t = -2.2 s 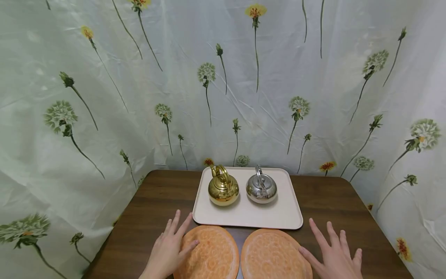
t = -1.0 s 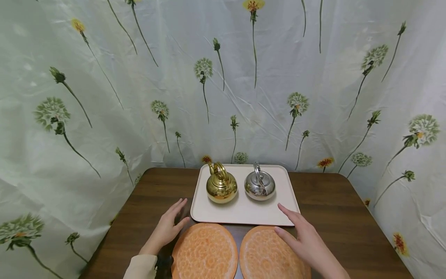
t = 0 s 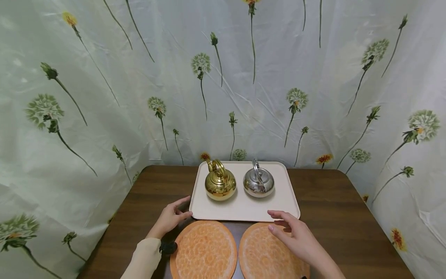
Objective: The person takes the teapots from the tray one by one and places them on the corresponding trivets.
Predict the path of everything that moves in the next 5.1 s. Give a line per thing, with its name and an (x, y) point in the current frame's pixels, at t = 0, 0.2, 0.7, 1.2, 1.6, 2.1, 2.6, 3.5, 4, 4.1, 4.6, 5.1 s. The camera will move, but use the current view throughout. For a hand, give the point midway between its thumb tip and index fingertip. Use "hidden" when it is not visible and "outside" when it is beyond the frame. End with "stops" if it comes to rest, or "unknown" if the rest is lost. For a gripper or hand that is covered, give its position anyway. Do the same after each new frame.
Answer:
right hand: (267, 221) (266, 222) (262, 220) (259, 207) (256, 198) (248, 186) (241, 179) (228, 172) (225, 168) (224, 167) (220, 167) (218, 168)

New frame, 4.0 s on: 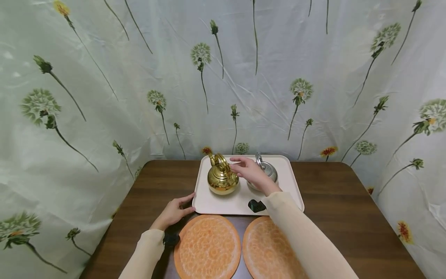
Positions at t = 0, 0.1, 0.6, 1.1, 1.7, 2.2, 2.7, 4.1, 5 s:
gold teapot: (222, 177) (222, 177) (222, 177) (224, 181) (224, 183) (226, 181) (225, 183) (210, 229) (207, 239)
right hand: (228, 163) (227, 162) (222, 162) (220, 163) (220, 166) (220, 165) (219, 166) (205, 214) (198, 227)

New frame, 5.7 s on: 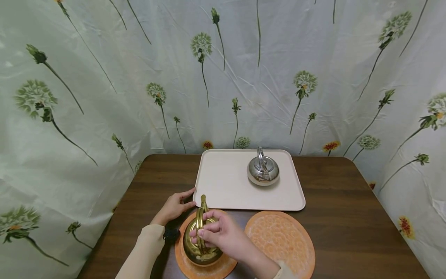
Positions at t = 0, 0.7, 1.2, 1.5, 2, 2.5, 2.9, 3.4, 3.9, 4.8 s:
right hand: (195, 229) (193, 231) (192, 232) (192, 232) (191, 232) (201, 222) (228, 195) (255, 161) (257, 158) (259, 157)

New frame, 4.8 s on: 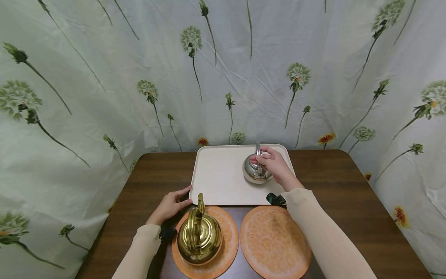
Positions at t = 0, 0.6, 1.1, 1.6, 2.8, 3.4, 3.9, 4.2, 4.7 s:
silver teapot: (258, 167) (258, 168) (262, 166) (268, 170) (278, 213) (278, 228) (281, 236) (281, 239) (281, 241)
right hand: (254, 153) (255, 153) (260, 151) (265, 156) (283, 201) (284, 216) (287, 226) (286, 230) (283, 233)

